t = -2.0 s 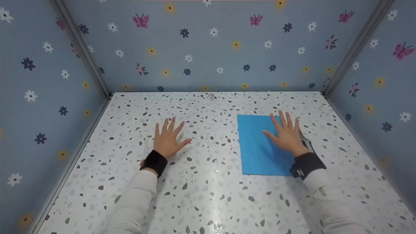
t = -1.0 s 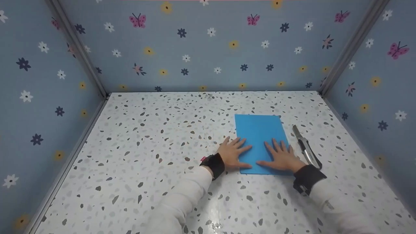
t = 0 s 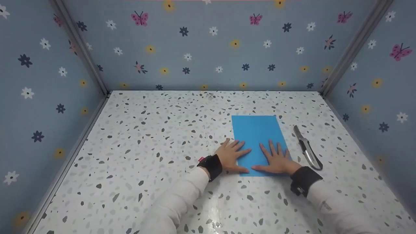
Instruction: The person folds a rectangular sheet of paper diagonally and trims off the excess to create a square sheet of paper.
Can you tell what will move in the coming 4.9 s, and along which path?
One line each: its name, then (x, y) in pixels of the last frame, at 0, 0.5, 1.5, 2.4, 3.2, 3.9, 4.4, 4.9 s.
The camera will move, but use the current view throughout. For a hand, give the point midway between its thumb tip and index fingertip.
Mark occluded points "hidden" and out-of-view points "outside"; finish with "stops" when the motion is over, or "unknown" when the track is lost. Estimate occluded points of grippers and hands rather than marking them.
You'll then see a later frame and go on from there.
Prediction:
blue sheet of paper: (259, 144) (245, 148) (222, 153) stops
left hand: (245, 157) (232, 157) (213, 160) (212, 162) unknown

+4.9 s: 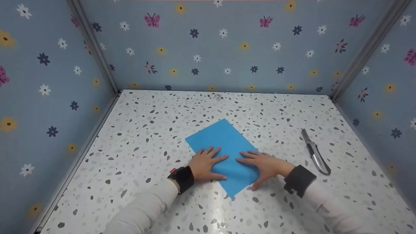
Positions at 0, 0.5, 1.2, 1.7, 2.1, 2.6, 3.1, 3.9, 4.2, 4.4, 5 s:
blue sheet of paper: (228, 155) (228, 155) (228, 155) (228, 154) (228, 153) (226, 152) (224, 148) (224, 144) stops
left hand: (222, 163) (222, 163) (222, 164) (220, 166) (217, 160) (212, 160) (211, 157) (215, 139) (219, 139) (220, 141) (221, 144)
right hand: (238, 171) (244, 169) (239, 174) (241, 170) (241, 170) (246, 166) (249, 162) (249, 152) (247, 147) (246, 145) (241, 147)

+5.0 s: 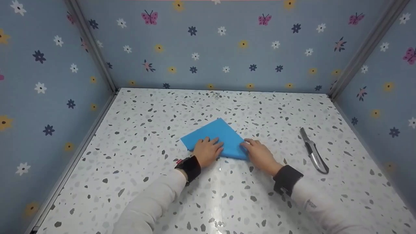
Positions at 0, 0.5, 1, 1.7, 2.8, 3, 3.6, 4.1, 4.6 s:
left hand: (219, 142) (219, 142) (219, 143) (218, 143) (228, 153) (230, 156) (231, 160) (231, 161) unknown
right hand: (239, 145) (230, 148) (229, 147) (229, 148) (230, 148) (230, 148) (230, 148) (230, 149) (234, 157)

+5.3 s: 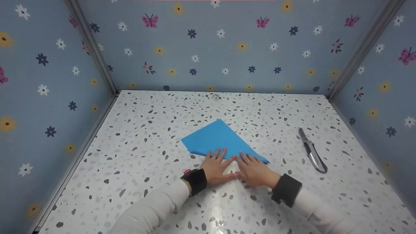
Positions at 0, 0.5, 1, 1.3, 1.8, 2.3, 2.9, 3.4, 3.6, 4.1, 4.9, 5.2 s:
right hand: (232, 160) (236, 162) (250, 166) (256, 168) (261, 170) (261, 169) (239, 166) (231, 164) unknown

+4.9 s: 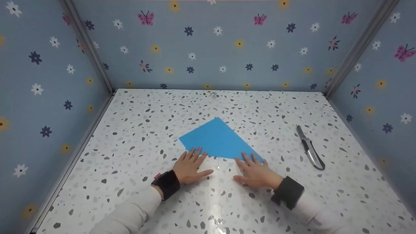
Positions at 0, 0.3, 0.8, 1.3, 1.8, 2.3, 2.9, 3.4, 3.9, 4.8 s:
left hand: (204, 159) (197, 158) (190, 158) (208, 157) (215, 159) (213, 157) (212, 150) unknown

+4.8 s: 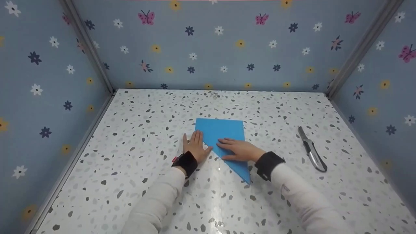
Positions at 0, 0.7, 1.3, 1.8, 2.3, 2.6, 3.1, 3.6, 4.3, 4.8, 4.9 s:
right hand: (215, 148) (225, 152) (237, 160) unknown

